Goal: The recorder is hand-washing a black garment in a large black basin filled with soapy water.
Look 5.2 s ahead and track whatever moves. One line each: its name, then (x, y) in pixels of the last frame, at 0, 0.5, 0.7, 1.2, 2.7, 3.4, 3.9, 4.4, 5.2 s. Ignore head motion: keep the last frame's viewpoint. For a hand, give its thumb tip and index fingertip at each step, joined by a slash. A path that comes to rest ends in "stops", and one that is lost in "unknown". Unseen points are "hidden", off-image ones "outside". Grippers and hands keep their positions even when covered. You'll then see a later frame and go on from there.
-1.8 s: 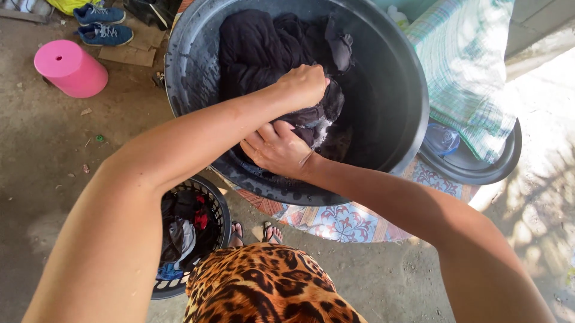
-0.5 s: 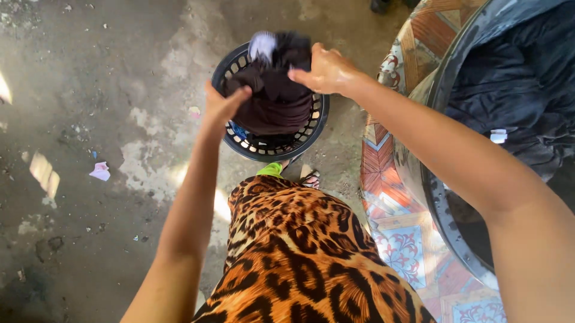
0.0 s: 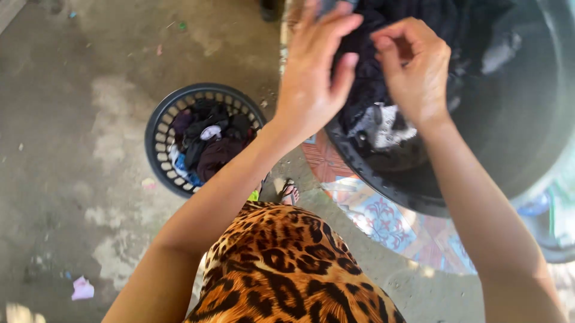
black garment with white label: (395, 31) (395, 31) (421, 29) (479, 43) outside (536, 46) outside outside (563, 84)
left hand: (347, 52)/(341, 10) (414, 62)/(414, 60) (413, 61)/(411, 62) (414, 74)/(412, 66) (488, 19)/(478, 16) (499, 63)/outside outside outside (441, 103)/(524, 21)
right hand: (384, 39)/(380, 38) (455, 82)/(521, 36) (432, 85)/(495, 35) (535, 54)/(531, 62) outside outside outside outside/(540, 74) outside

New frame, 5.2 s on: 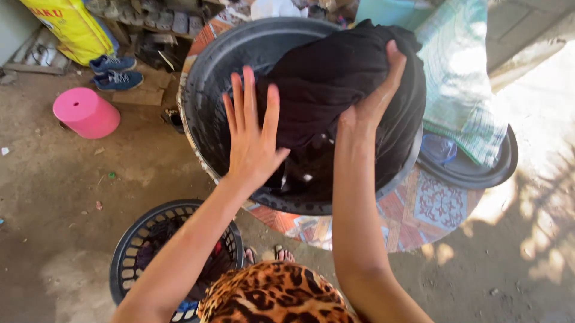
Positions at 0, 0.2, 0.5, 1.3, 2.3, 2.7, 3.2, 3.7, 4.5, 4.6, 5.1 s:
black garment with white label: (337, 90) (349, 86) (353, 90) (359, 73) (334, 95) (341, 74) (339, 78) (370, 81) (334, 101) (335, 97) (340, 116)
left hand: (287, 137)/(265, 80) (313, 121)/(297, 68) (320, 146)/(335, 123) (303, 73)/(333, 48) (304, 153)/(326, 155) (331, 119)/(309, 78) (318, 63)/(350, 45) (313, 142)/(313, 125) (299, 160)/(321, 159) (307, 159)/(315, 157) (349, 76)/(300, 57)
right hand: (395, 49)/(377, 36) (391, 59)/(366, 42) (396, 68)/(358, 23) (389, 46)/(371, 36) (348, 67)/(317, 55) (373, 30)/(356, 28) (356, 56)/(339, 51) (346, 65)/(337, 62) (345, 81)/(318, 83) (344, 77)/(318, 82) (340, 77)/(301, 78)

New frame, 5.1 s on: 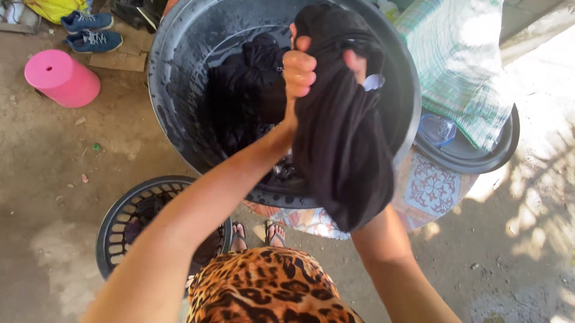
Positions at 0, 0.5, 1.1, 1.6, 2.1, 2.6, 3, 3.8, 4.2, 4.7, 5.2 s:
black garment with white label: (340, 117) (336, 107) (316, 76) (311, 84) (304, 54) (297, 48) (344, 78) (294, 52) (310, 60) (325, 77) (314, 46)
left hand: (352, 68)/(297, 46) (290, 52)/(299, 5) (319, 83)/(305, 66) (302, 63)/(319, 68) (292, 31)/(266, 19) (283, 45)/(305, 40) (322, 72)/(335, 63) (270, 23)/(258, 1) (269, 48)/(267, 34) (276, 103)/(294, 117) (253, 66)/(300, 75)
right hand: (341, 76)/(297, 75) (338, 106)/(308, 89) (334, 90)/(337, 33) (332, 44)/(338, 13) (345, 92)/(306, 94) (261, 54)/(325, 37) (264, 130)/(263, 126) (372, 72)/(355, 88) (378, 55)/(344, 44) (395, 47)/(379, 33) (417, 27)/(387, 3)

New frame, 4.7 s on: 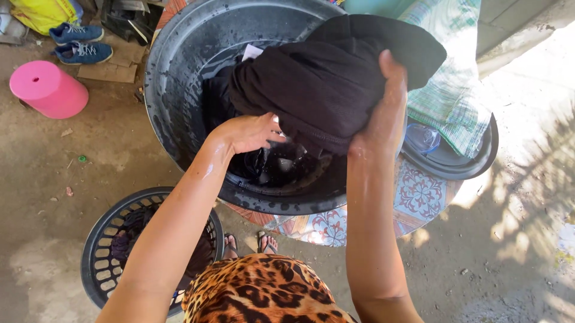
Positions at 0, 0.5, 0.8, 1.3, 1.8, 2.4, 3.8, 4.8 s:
black garment with white label: (323, 85) (312, 56) (317, 85) (301, 113) (292, 115) (308, 111) (44, 259) (134, 259)
left hand: (273, 110)/(289, 125) (252, 75)/(297, 84) (183, 81)/(253, 58) (230, 88)/(265, 78) (247, 95)/(271, 78) (249, 57)/(270, 50) outside/(11, 239) (171, 120)/(159, 102)
right hand: (389, 58)/(373, 45) (409, 40)/(381, 19) (391, 69)/(375, 58) (367, 104)/(341, 88) (359, 99)/(296, 98) (356, 97)/(355, 87) outside/(4, 194) (189, 104)/(194, 104)

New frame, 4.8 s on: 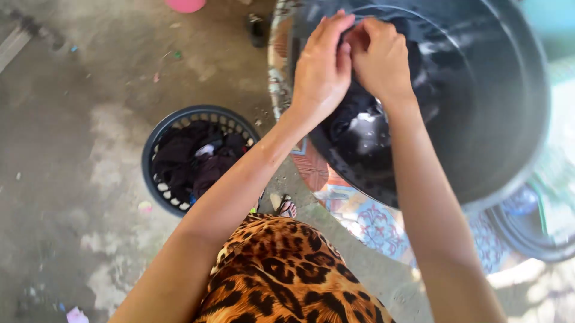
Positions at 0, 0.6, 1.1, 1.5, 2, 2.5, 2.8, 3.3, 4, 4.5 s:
shiny black garment: (364, 103) (381, 92) (520, 55) (517, 80) (546, 103) (534, 113) (529, 111) (526, 116) (524, 120) (508, 122)
left hand: (340, 38)/(345, 14) (361, 62)/(355, 54) (395, 35)/(401, 70) (494, 25)/(479, 17) (555, 119)/(558, 88) (456, 131)/(540, 76) (480, 128)/(482, 93) (490, 134)/(477, 132) (458, 105)/(480, 83) (444, 144)/(461, 106)
right hand: (353, 34)/(354, 36) (359, 76)/(387, 66) outside outside/(556, 105) (550, 124)/(499, 77) (543, 98)/(528, 85) (558, 102)/(537, 72) (548, 98)/(530, 78) (530, 89)/(511, 86) (472, 93)/(462, 94)

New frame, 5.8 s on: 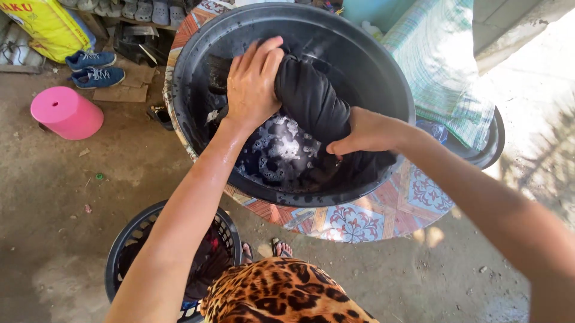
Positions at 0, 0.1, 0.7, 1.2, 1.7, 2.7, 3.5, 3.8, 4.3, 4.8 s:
shiny black garment: (313, 100) (312, 98) (314, 95) (314, 97) (302, 65) (330, 82) (370, 111) (367, 101) (346, 108) (339, 112)
left hand: (278, 78)/(281, 53) (276, 87)/(285, 41) (307, 113)/(305, 92) (297, 97)/(307, 85) (302, 75)/(294, 65) (299, 57)/(306, 54) (341, 106)/(338, 88) (336, 98)/(336, 67) (321, 102)/(322, 69) (326, 98)/(324, 77)
right hand: (332, 151)/(333, 143) (334, 147)/(342, 113) (333, 70)/(337, 53) (324, 56)/(332, 42) (329, 93)/(369, 73) (359, 87)/(358, 76) (287, 142)/(286, 138) (278, 123)/(272, 115) (269, 129)/(273, 124) (262, 132)/(266, 123)

